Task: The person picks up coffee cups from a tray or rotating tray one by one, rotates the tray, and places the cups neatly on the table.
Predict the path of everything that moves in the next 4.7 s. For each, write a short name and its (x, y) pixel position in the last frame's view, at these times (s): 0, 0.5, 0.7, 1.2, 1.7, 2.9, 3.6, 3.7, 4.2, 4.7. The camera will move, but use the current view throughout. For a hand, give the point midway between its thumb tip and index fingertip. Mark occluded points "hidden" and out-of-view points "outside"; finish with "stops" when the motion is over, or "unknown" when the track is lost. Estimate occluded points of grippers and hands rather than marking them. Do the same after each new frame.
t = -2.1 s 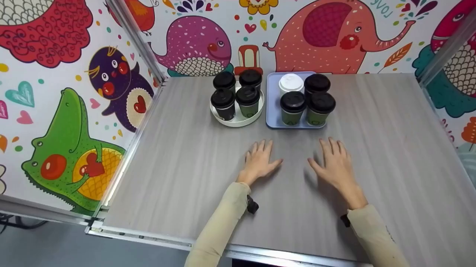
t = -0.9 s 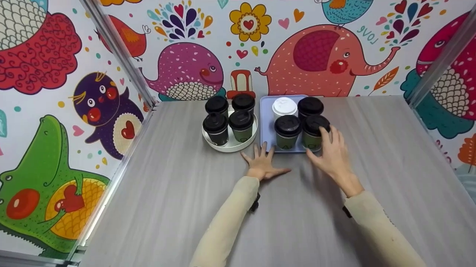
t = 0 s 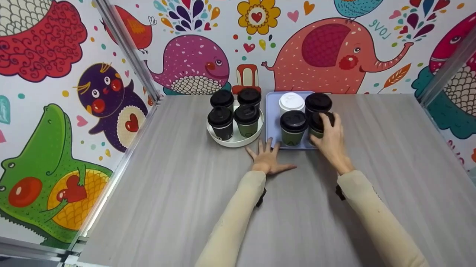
green coffee cup with black lid: (320, 125) (326, 128) (333, 132) (349, 139) (356, 143) stops
right hand: (316, 127) (322, 129) (328, 132) (345, 140) (352, 143) (352, 144) (304, 140) (298, 135) (286, 124) (287, 125)

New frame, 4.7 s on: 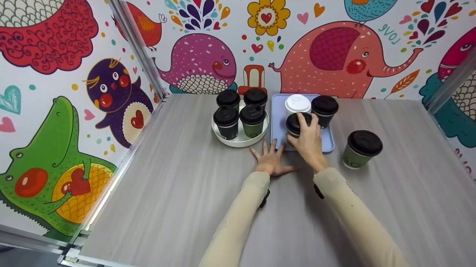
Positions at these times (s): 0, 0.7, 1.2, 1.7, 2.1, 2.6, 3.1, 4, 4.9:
green coffee cup with black lid: (298, 128) (305, 130) (316, 143) (321, 150) (326, 154) (329, 157) (332, 161) (342, 167) (360, 174)
right hand: (293, 127) (299, 128) (310, 140) (315, 147) (321, 150) (325, 154) (327, 158) (337, 164) (354, 171)

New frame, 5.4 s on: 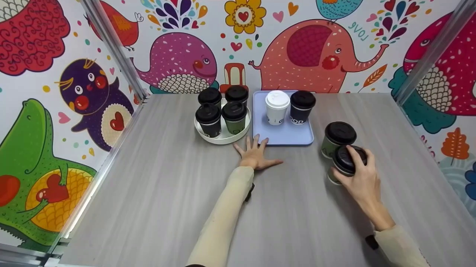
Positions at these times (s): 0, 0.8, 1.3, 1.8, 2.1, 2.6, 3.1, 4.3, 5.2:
black coffee cup with white lettering: (301, 107) (301, 107) (301, 107) (301, 107) (301, 107) (301, 104) (300, 106) (306, 123) (305, 134)
right hand: (341, 161) (343, 161) (337, 157) (288, 144) (293, 122) (297, 105) (297, 104) (303, 120) (301, 133)

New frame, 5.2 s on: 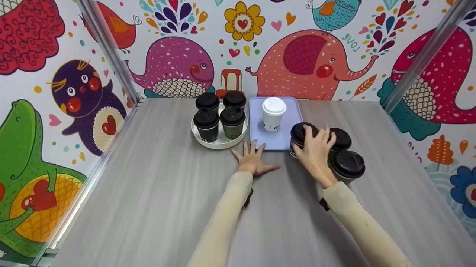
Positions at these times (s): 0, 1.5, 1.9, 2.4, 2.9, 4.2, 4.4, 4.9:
white coffee cup with white lid: (273, 113) (273, 113) (273, 113) (273, 113) (274, 113) (271, 117) (270, 120) (274, 132)
right hand: (299, 138) (299, 147) (301, 146) (279, 141) (265, 112) (261, 115) (261, 118) (265, 131)

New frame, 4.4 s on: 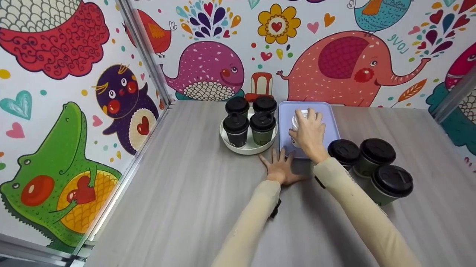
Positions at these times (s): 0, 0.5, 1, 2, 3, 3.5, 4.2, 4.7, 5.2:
white coffee cup with white lid: (302, 128) (307, 140) (320, 163) (342, 180) (344, 182) (345, 183) (349, 185) stops
right hand: (292, 124) (297, 139) (310, 162) (330, 178) (333, 179) (334, 179) (310, 173) (270, 140) (260, 128)

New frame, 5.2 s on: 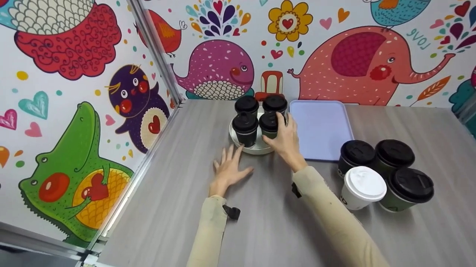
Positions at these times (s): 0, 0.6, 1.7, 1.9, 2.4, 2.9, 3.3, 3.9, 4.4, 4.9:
small green coffee cup with black lid: (270, 128) (270, 127) (290, 145) (293, 144) (304, 146) (313, 152) (317, 154) (321, 155) stops
right hand: (269, 127) (267, 126) (286, 144) (290, 144) (301, 147) (310, 152) (314, 153) (314, 152) (293, 151) (289, 151)

